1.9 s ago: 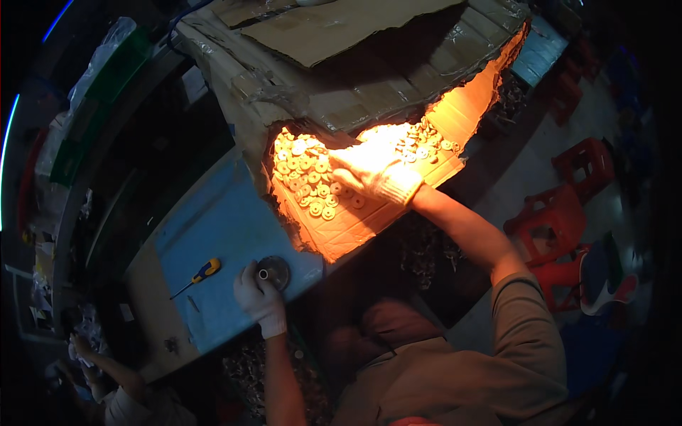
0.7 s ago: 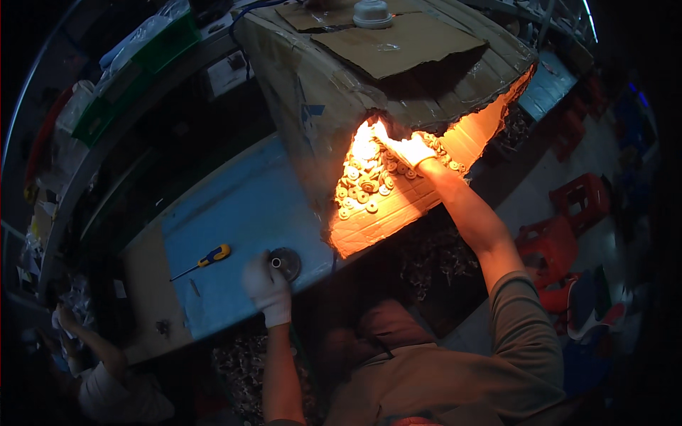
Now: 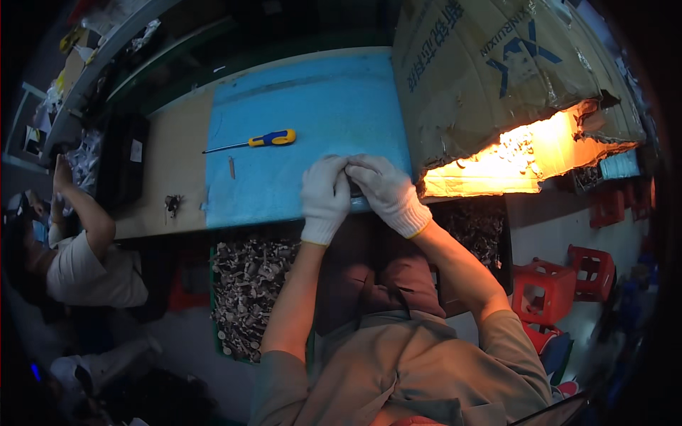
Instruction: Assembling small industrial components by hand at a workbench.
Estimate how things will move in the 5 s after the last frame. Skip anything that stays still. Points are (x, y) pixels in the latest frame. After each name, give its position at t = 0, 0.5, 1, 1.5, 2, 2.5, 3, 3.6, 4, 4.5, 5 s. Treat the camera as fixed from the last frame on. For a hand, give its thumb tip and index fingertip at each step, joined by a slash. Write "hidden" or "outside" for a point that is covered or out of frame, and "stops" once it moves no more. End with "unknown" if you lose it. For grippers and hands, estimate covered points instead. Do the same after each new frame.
small round beige plastic base: hidden (338, 165) (341, 165) (351, 169) (353, 169) hidden hidden hidden hidden hidden hidden
small plastic figurine: hidden hidden (471, 257) (443, 263) (361, 157) hidden hidden (342, 232) (281, 289) hidden hidden
left hand: (341, 172)/(346, 158) (334, 164)/(326, 146) (340, 165)/(329, 148) (354, 175)/(346, 156) (367, 177)/(358, 158) (375, 141)/(357, 122) (351, 145)/(343, 126) (323, 222)/(344, 222) (274, 300)/(268, 294) (216, 298)/(211, 295) (323, 157)/(322, 146)
right hand: (356, 178)/(352, 166) (397, 242)/(389, 228) (471, 252)/(478, 267) (449, 244)/(439, 244) (359, 152)/(370, 146) (366, 172)/(369, 144) (352, 182)/(354, 145) (332, 210)/(334, 201) (291, 286)/(294, 270) (391, 271)/(386, 266) (474, 119)/(478, 105)

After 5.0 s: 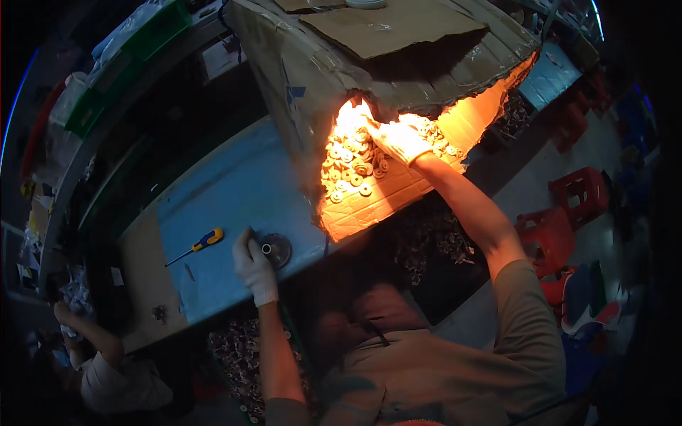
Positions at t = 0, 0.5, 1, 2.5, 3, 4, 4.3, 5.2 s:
small plastic figurine: hidden hidden hidden hidden (425, 267) (272, 223) (265, 244) (269, 249)
left hand: (250, 240)/(247, 230) (255, 242)/(255, 231) (255, 241)/(255, 231) (266, 243)/(257, 233) (267, 245)/(256, 236) (285, 242)/(270, 230) (275, 250)/(259, 235) (248, 219)/(253, 209)
right hand: (369, 140)/(370, 122) (359, 123)/(367, 119) (364, 118)/(370, 114) (395, 284)/(396, 279) (419, 266)/(431, 258) (267, 234)/(278, 216) (270, 244)/(271, 227) (275, 233)/(282, 217)

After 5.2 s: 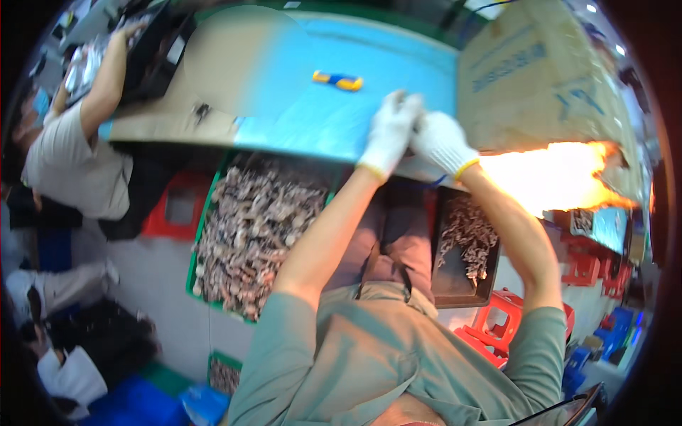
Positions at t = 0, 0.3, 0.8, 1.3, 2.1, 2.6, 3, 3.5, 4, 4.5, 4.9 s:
small plastic figurine: (411, 134) (415, 137) (267, 285) hidden hidden hidden hidden hidden hidden hidden hidden
small round beige plastic base: hidden hidden hidden hidden hidden (504, 171) (402, 131) (392, 129) (383, 126) (382, 123) (392, 129)
small plastic figurine: hidden hidden hidden hidden hidden hidden hidden hidden hidden (458, 267) (455, 229)
left hand: (414, 96)/(404, 92) (392, 142)/(407, 145) (267, 294)/(258, 285) (245, 263)/(234, 251) (373, 109)/(377, 101) (386, 124)/(394, 115) (391, 129)/(400, 120) (401, 131)/(390, 112) (392, 126)/(383, 110) (391, 125)/(382, 107) (394, 129)/(386, 113)
right hand: (406, 127)/(419, 121) (409, 139)/(413, 138) (329, 272)/(326, 257) (385, 247)/(379, 243) (516, 136)/(518, 128) (506, 171)/(503, 166) (414, 145)/(413, 133) (432, 241)/(433, 234) (465, 269)/(470, 264) (458, 271)/(463, 269) (458, 263)/(460, 260)

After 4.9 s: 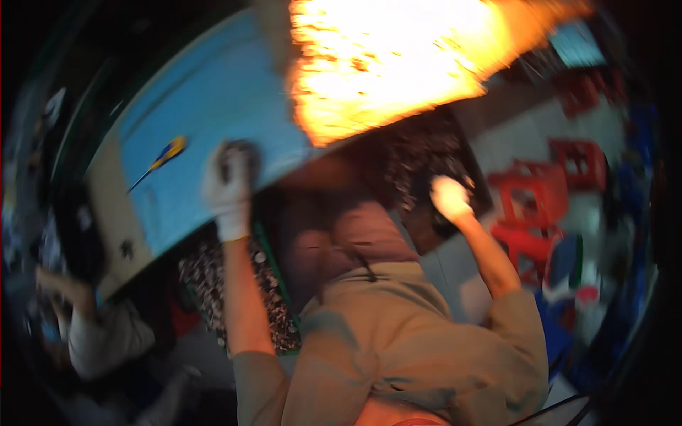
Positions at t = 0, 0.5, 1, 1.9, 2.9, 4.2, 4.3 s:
small plastic figurine: (391, 173) (257, 132) (236, 147) (235, 124) hidden hidden hidden
left hand: (235, 156)/(224, 145) (257, 156)/(240, 142) (256, 158)/(235, 136) (216, 149)/(216, 137) (255, 348)/(247, 350) (232, 161)/(232, 146) (232, 161)/(232, 147)
right hand: (433, 189)/(434, 184) (246, 147)/(258, 121) (237, 154)/(245, 133) (241, 143)/(240, 123) (319, 246)/(316, 233) (298, 168)/(290, 158) (284, 165)/(275, 156)

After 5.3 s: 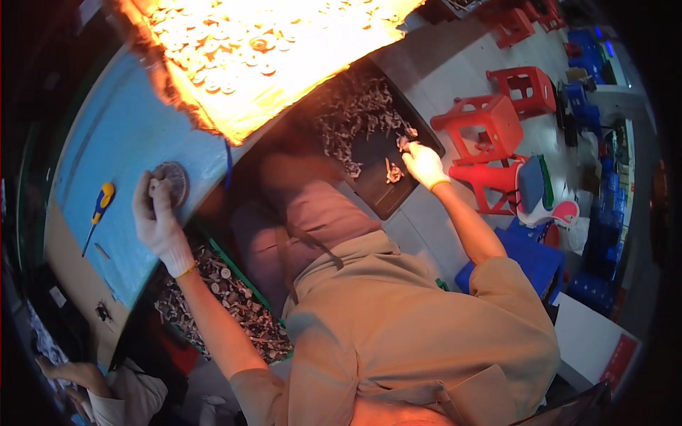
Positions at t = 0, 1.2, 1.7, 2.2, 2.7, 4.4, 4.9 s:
small round beige plastic base: (159, 187) (174, 169) hidden hidden hidden hidden hidden
small plastic figurine: (405, 143) (163, 147) (155, 178) (207, 249) (257, 302) hidden hidden
left hand: (159, 187)/(148, 176) (181, 170)/(163, 160) (179, 183)/(152, 167) (136, 158)/(137, 140) (259, 311)/(257, 295) (149, 196)/(143, 183) (156, 189)/(150, 171)
right hand: (401, 154)/(403, 151) (156, 169)/(170, 152) (163, 180)/(163, 158) (177, 170)/(170, 153) (263, 299)/(238, 303) (282, 11)/(287, 7) (275, 128)/(266, 120)

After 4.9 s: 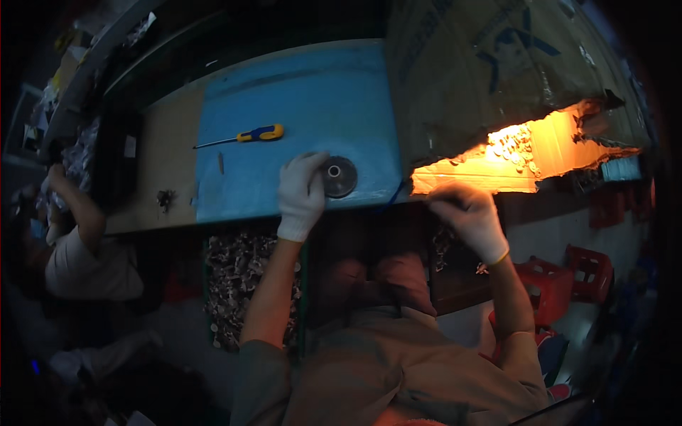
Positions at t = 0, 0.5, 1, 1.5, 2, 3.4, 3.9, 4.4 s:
small round beige plastic base: hidden (322, 170) (315, 171) (309, 172) (305, 171) hidden hidden hidden
small plastic figurine: hidden hidden (500, 262) (488, 262) (459, 262) hidden hidden (206, 351)
left hand: (315, 169)/(323, 154) (311, 173)/(318, 158) (309, 179)/(308, 161) (304, 174)/(300, 155) (303, 174)/(298, 158) (328, 147)/(329, 129) (329, 182)/(328, 169) (222, 333)/(213, 333)
right hand: (435, 201)/(434, 192) (335, 181)/(328, 174) (338, 206)/(332, 188) (473, 271)/(478, 268) (451, 265)/(461, 264) (339, 170)/(338, 159) (344, 149)/(344, 144) (320, 294)/(316, 279)

